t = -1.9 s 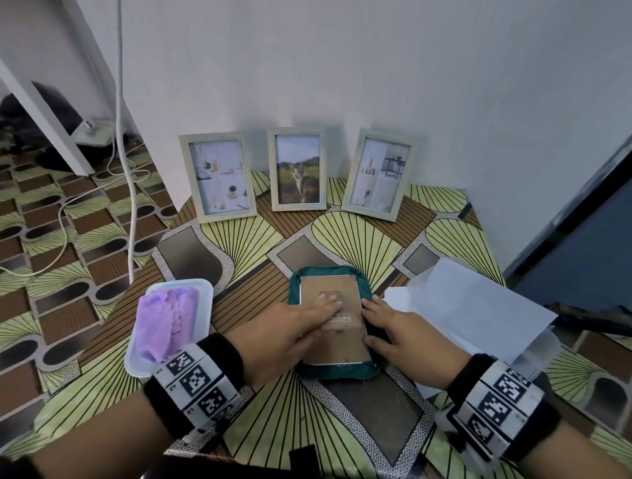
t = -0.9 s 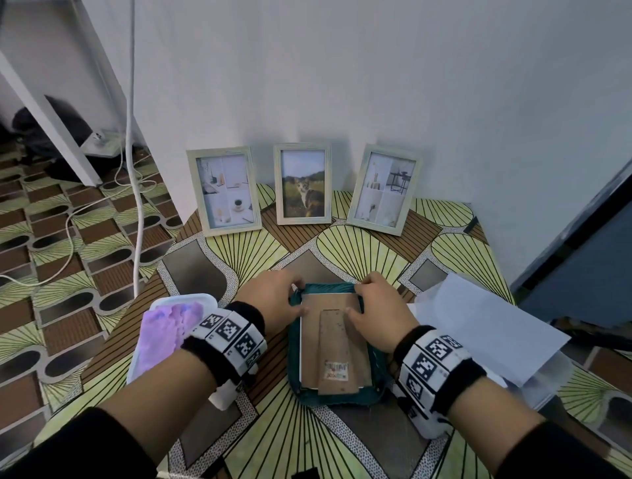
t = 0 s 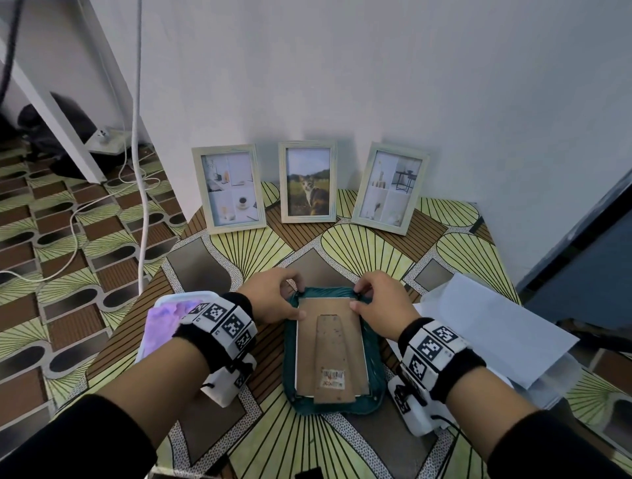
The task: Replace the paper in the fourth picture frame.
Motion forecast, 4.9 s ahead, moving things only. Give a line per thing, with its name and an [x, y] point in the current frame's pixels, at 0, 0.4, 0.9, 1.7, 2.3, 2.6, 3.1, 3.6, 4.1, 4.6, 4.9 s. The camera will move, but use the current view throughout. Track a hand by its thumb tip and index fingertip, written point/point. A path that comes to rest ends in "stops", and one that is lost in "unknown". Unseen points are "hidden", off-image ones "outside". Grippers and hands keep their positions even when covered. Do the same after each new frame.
green woven picture frame: [333, 350] [333, 350] [333, 349] [331, 351] [319, 326] [316, 313] [315, 311] [313, 315] stops
left hand: [307, 313]/[302, 293] [307, 312]/[306, 292] [306, 313]/[303, 300] [303, 394]/[298, 389] [283, 360]/[282, 356] [287, 343]/[278, 342] [288, 343]/[280, 346] [287, 349]/[283, 353] stops
right hand: [351, 299]/[356, 290] [353, 300]/[352, 292] [354, 300]/[350, 299] [360, 378]/[380, 385] [341, 354]/[360, 360] [338, 340]/[355, 348] [335, 339]/[358, 346] [335, 340]/[358, 347] [335, 340]/[360, 347] [339, 337]/[348, 344] [340, 337]/[349, 344]

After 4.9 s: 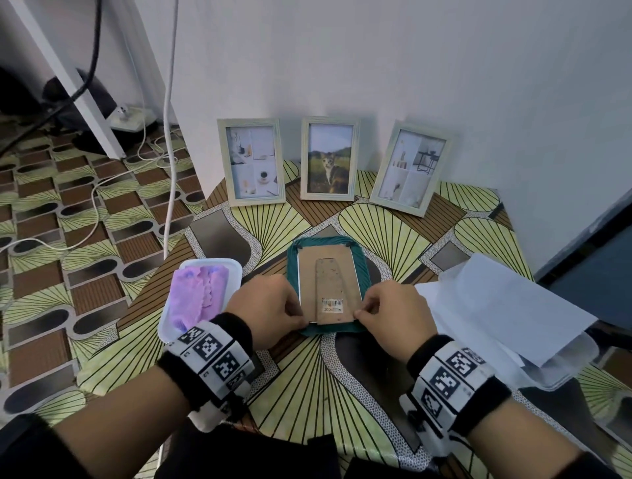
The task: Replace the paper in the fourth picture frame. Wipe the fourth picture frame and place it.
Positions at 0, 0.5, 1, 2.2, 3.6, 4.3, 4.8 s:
green woven picture frame: [329, 284] [322, 284] [321, 305] [331, 317] stops
purple cloth: [197, 295] [197, 295] [197, 295] [197, 295] [303, 261] [337, 309] [337, 290]
left hand: [308, 319]/[301, 320] [357, 330]/[333, 270] [328, 371]/[338, 291] [291, 334]/[299, 293] [296, 276]/[317, 249] [311, 281]/[323, 263] [303, 363]/[308, 275]
right hand: [356, 307]/[364, 315] [372, 304]/[362, 294] [368, 276]/[366, 276] [351, 259]/[346, 256] [358, 281]/[359, 268] [351, 294]/[346, 282] [346, 315]/[325, 276]

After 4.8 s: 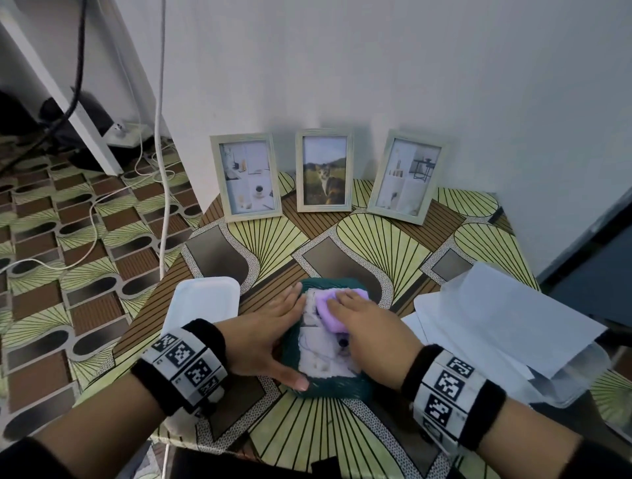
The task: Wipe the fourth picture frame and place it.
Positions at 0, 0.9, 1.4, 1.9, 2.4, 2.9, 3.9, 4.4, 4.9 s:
purple cloth: [337, 306] [326, 300] [341, 361] [352, 317] [332, 296] [334, 350] [327, 296] [331, 355] [353, 326]
right hand: [347, 331]/[324, 291] [327, 337]/[307, 292] [364, 378]/[317, 366] [375, 327]/[344, 323] [314, 345]/[299, 294] [343, 373]/[300, 361] [338, 323]/[316, 290] [346, 377]/[300, 359] [377, 338]/[331, 324]

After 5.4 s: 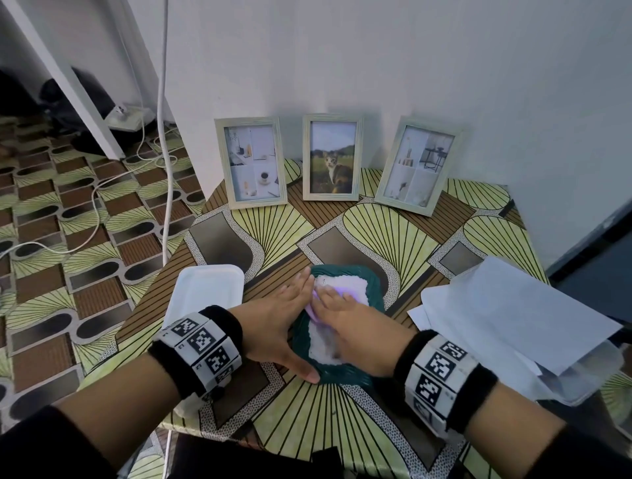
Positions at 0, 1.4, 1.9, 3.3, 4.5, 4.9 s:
green woven picture frame: [338, 324] [344, 324] [339, 326] [346, 326] [366, 305] [364, 310]
purple cloth: [331, 302] [386, 370] [211, 298] [184, 305] stops
left hand: [319, 376]/[315, 271] [357, 351]/[353, 349] [200, 298]/[224, 287] [311, 320]/[325, 286] [310, 315]/[310, 251] [314, 320]/[318, 256]
right hand: [334, 332]/[309, 286] [405, 289]/[378, 294] [362, 311]/[365, 287] [385, 309]/[386, 290] [413, 270]/[388, 250] [402, 285]/[385, 259]

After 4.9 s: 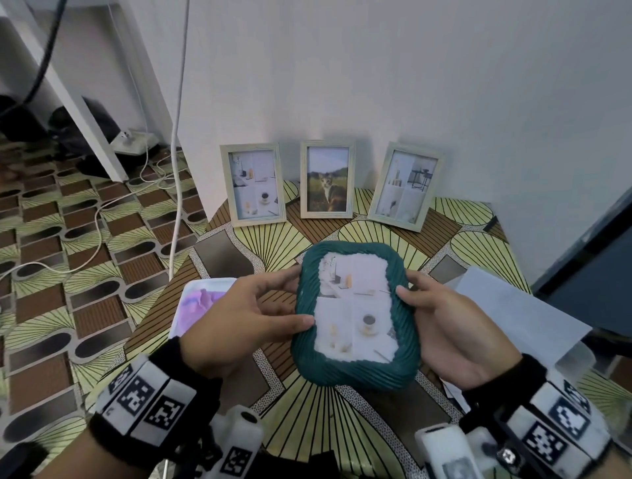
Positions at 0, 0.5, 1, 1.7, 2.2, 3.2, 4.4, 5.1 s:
green woven picture frame: [355, 313] [380, 292] [456, 243] [510, 170] [488, 195] [485, 206] stops
stack of white papers: [457, 395] [457, 395] [457, 395] [457, 395] [457, 395] [457, 395] [486, 355] [490, 360]
clear plastic container: [525, 344] [525, 344] [525, 344] [525, 344] [525, 344] [525, 344] [510, 347] [517, 333]
single white paper sheet: [523, 315] [523, 315] [523, 315] [523, 315] [523, 315] [523, 315] [534, 330] [541, 318]
left hand: [311, 323]/[314, 267] [327, 294]/[331, 241] [401, 233]/[408, 182] [468, 157]/[477, 126] [463, 192]/[463, 162] [447, 201]/[452, 191] [439, 335]/[420, 301] [432, 344]/[420, 300]
right hand: [391, 291]/[375, 269] [429, 283]/[430, 235] [525, 205]/[514, 184] [560, 155]/[551, 140] [518, 196]/[513, 173] [546, 209]/[538, 216] [588, 366]/[569, 327] [592, 360]/[579, 322]

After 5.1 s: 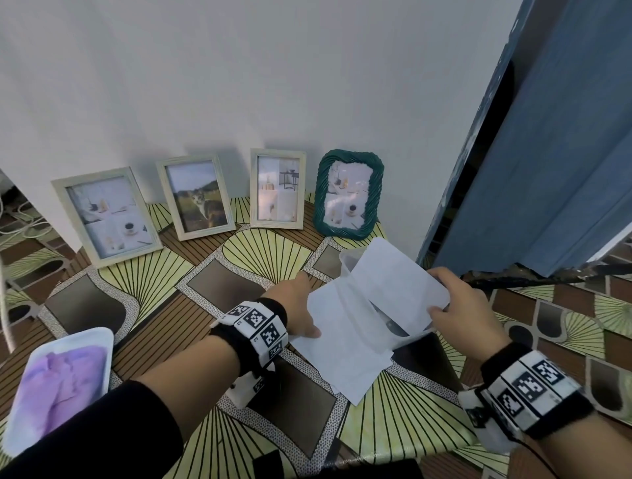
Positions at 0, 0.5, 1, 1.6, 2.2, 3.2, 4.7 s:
stack of white papers: [341, 338] [287, 336] [233, 342] [218, 373] [178, 310] [210, 322] [348, 299]
clear plastic container: [387, 301] [378, 301] [354, 303] [349, 314] stops
single white paper sheet: [398, 283] [387, 284] [364, 289] [362, 295] [362, 295] [362, 295] [360, 267]
left hand: [319, 334]/[304, 295] [263, 330]/[260, 290] [210, 334]/[215, 287] [202, 349]/[210, 306] [168, 313]/[157, 281] [205, 325]/[204, 299] [335, 297]/[321, 257]
right hand: [436, 308]/[422, 279] [422, 307]/[411, 276] [382, 305]/[385, 265] [247, 347]/[259, 302] [239, 288]/[228, 254] [251, 323]/[234, 282] [388, 264]/[364, 231]

